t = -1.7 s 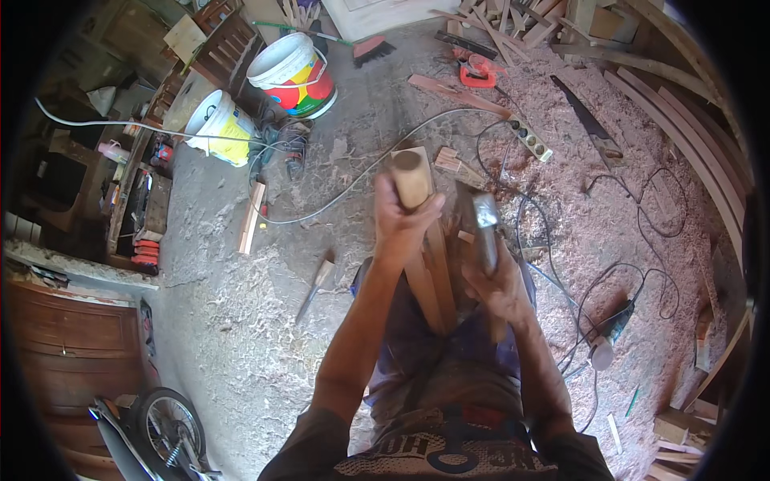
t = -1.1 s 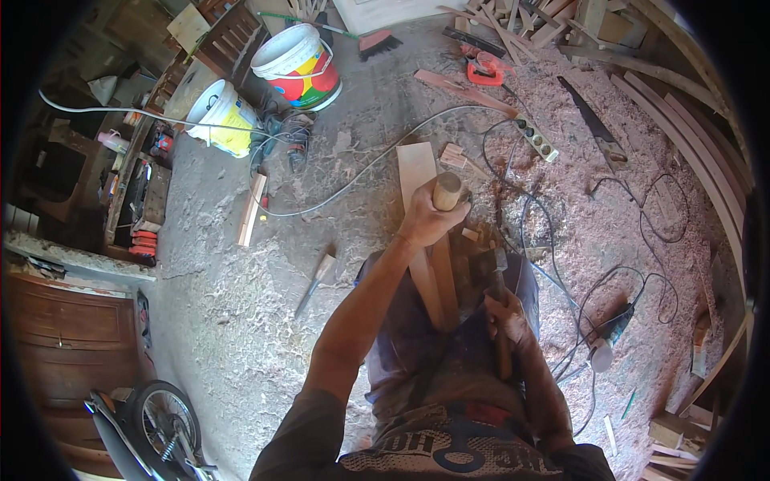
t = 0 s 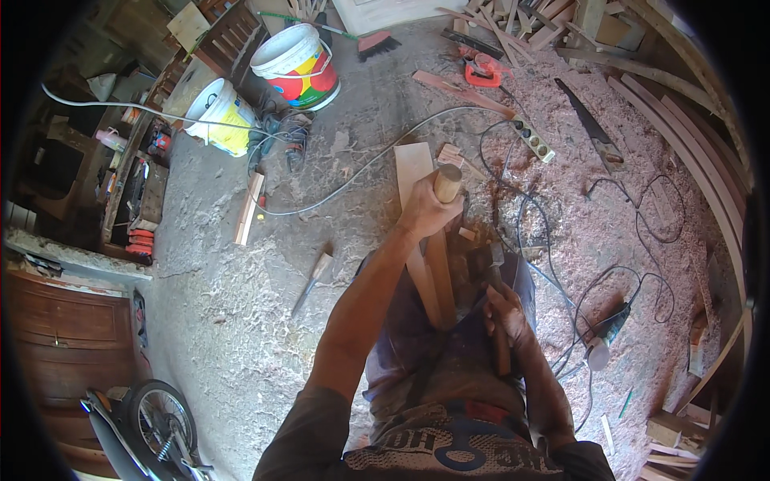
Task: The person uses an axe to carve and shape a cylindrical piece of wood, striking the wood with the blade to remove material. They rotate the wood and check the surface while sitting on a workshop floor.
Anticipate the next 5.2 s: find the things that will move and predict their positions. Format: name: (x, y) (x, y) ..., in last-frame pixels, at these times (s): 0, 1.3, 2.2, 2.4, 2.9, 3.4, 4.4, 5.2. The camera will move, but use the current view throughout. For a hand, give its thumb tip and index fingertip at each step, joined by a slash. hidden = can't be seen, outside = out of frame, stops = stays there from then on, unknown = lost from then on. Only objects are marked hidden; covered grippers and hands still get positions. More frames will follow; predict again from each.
axe with wooden handle: (494, 277) (456, 210) (464, 221) (479, 228) (495, 227) (491, 223) (450, 218) (483, 212)
chisel with round wooden handle: (446, 188) hidden (430, 229) (439, 194) (441, 200) (431, 181) hidden (437, 198)
left hand: (463, 199)/(452, 187) (454, 215)/(452, 199) (456, 225)/(454, 204) (463, 212)/(460, 190) (460, 211)/(456, 197) (447, 196)/(440, 189) (450, 233)/(447, 213) (458, 211)/(454, 191)
right hand: (488, 290)/(485, 290) (483, 245)/(481, 207) (487, 255)/(486, 225) (495, 261)/(497, 226) (500, 265)/(504, 231) (498, 260)/(503, 228) (486, 253)/(481, 224) (507, 248)/(508, 218)

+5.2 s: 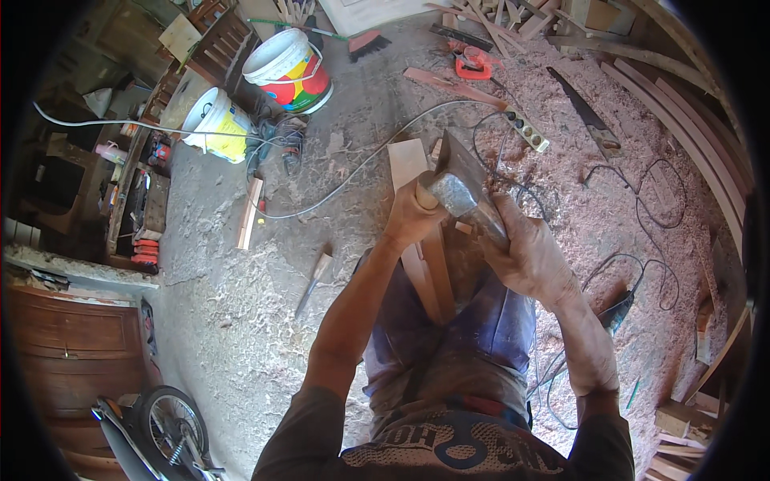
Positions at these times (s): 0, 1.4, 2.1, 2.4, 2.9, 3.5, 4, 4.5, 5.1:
axe with wooden handle: (469, 204) (417, 197) (453, 218) (447, 218) (420, 216) (453, 199) (417, 200) (400, 182) (428, 211)
chisel with round wooden handle: (427, 192) (410, 221) (415, 218) (415, 216) (415, 212) (415, 208) hidden hidden hidden
left hand: (449, 205)/(444, 185) (431, 218)/(428, 203) (442, 218)/(436, 196) (438, 219)/(436, 207) (435, 229)/(430, 215) (444, 211)/(438, 193) (426, 221)/(424, 207) (430, 227)/(426, 213) (432, 235)/(430, 222)
right hand: (495, 239)/(494, 208) (465, 231)/(458, 201) (478, 249)/(477, 220) (476, 252)/(475, 221) (463, 255)/(454, 220) (484, 242)/(483, 205) (460, 240)/(456, 211) (443, 238)/(447, 197) (459, 245)/(459, 221)

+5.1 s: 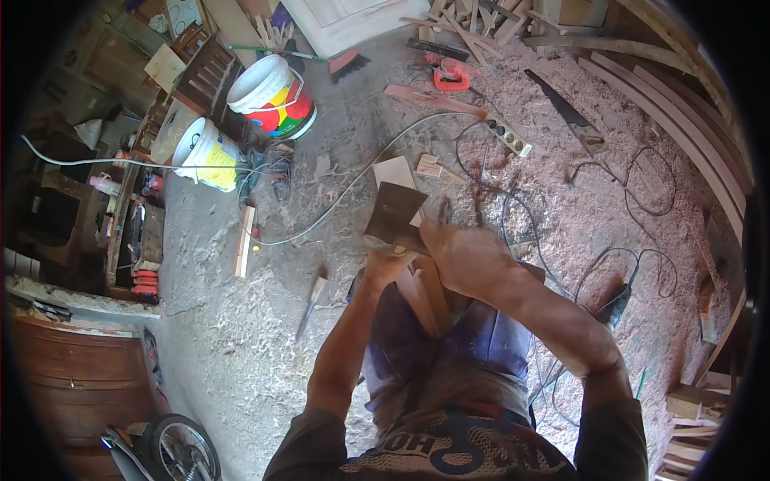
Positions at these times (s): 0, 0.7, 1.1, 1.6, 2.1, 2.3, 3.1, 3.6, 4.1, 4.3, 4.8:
axe with wooden handle: (407, 231) (406, 234) (430, 226) (381, 242) (389, 246) (392, 245) (441, 212) (402, 209) (390, 238) (382, 231) (410, 252)
chisel with round wooden handle: hidden (403, 263) (390, 234) hidden hidden hidden (402, 227) hidden hidden hidden hidden
left hand: (417, 251)/(414, 240) (420, 253)/(418, 242) (420, 235)/(411, 216) (402, 248)/(396, 233) (408, 246)/(406, 236) (409, 249)/(405, 239) (424, 226)/(419, 217) (417, 234)/(413, 224) (401, 239)/(396, 225) (412, 241)/(408, 230) (402, 247)/(401, 231)
right hand: (440, 261)/(438, 238) (443, 265)/(441, 244) (456, 258)/(456, 232) (431, 269)/(429, 245) (436, 269)/(430, 246) (439, 268)/(430, 245) (462, 244)/(465, 218) (442, 249)/(440, 223) (420, 259)/(419, 236) (425, 261)/(427, 236) (443, 268)/(434, 250)

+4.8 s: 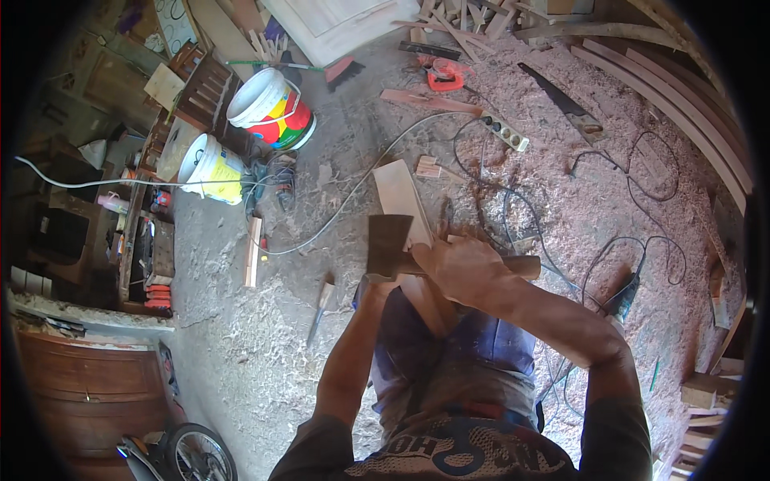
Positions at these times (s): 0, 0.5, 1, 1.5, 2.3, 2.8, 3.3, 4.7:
axe with wooden handle: (403, 256) (459, 225) (532, 266) (512, 294) (513, 297) (513, 301) (507, 301) (511, 289)
chisel with round wooden handle: hidden (394, 201) (499, 251) (471, 297) (477, 297) (478, 302) (474, 308) (482, 293)
left hand: (399, 251)/(398, 236) (422, 198)/(411, 194) (437, 270)/(423, 267) (414, 273)/(402, 246) (405, 287)/(399, 276) (396, 284)/(395, 284) (385, 287)/(385, 290) (376, 214)/(364, 192)
right hand: (437, 269)/(426, 253) (462, 255)/(471, 228) (522, 287)/(533, 279) (507, 316)/(515, 307) (515, 316)/(520, 303) (517, 319)/(521, 304) (514, 319)/(518, 308) (517, 314)/(524, 298)

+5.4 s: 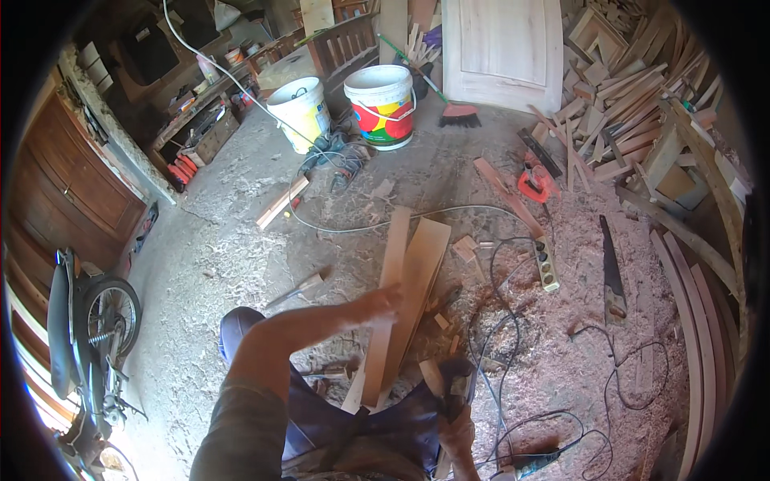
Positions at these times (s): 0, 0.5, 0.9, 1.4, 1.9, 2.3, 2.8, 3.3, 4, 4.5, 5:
axe with wooden handle: (455, 397) (461, 397) (462, 402) (464, 400) (464, 402) (465, 403) (466, 406) (476, 390) (455, 371) (439, 392) (436, 391)
chisel with round wooden handle: (433, 380) (439, 382) (443, 384) (446, 382) (446, 381) (444, 382) (448, 387) (454, 369) (421, 277) (442, 286) (436, 291)
pale wooden plank with tenon: (386, 301) (388, 319) (386, 327) (388, 336) (385, 336) (388, 338) (388, 347) (398, 336) (385, 347) stops
left hand: (392, 318)/(401, 315) (402, 312)/(391, 289) (412, 328)/(393, 301) (400, 341)/(376, 309) (392, 350)/(368, 326) (403, 333)/(386, 316) (402, 343)/(382, 332) (409, 331)/(391, 315) (438, 290)/(434, 276) (444, 306)/(446, 278) (450, 307)/(445, 292)
right hand: (441, 415)/(458, 409) (446, 418)/(460, 412) (451, 420)/(465, 415) (450, 419)/(464, 414) (449, 419)/(463, 412) (450, 419)/(463, 414) (450, 421)/(462, 418) (453, 405)/(464, 405) (418, 386)/(430, 380) (407, 405)/(420, 398) (405, 402)/(419, 402)

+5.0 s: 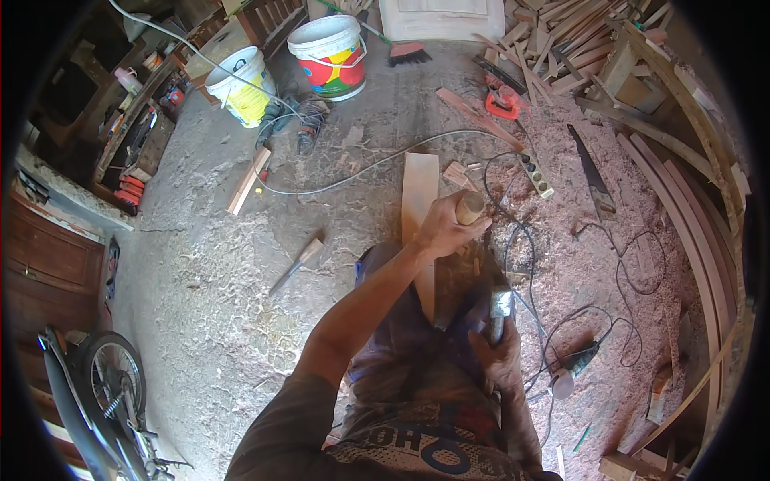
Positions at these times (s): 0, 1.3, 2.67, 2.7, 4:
axe with wooden handle: (498, 310) (582, 216) (480, 222) (484, 218) (486, 215)
left hand: (488, 222)/(477, 209) (474, 223)/(465, 213) (474, 233)/(471, 218) (473, 233)/(471, 219) (469, 242)/(464, 233)
right hand: (472, 333)/(485, 327) (528, 260)/(557, 215) (505, 262)/(507, 230) (507, 261)/(511, 227) (512, 263)/(520, 236)

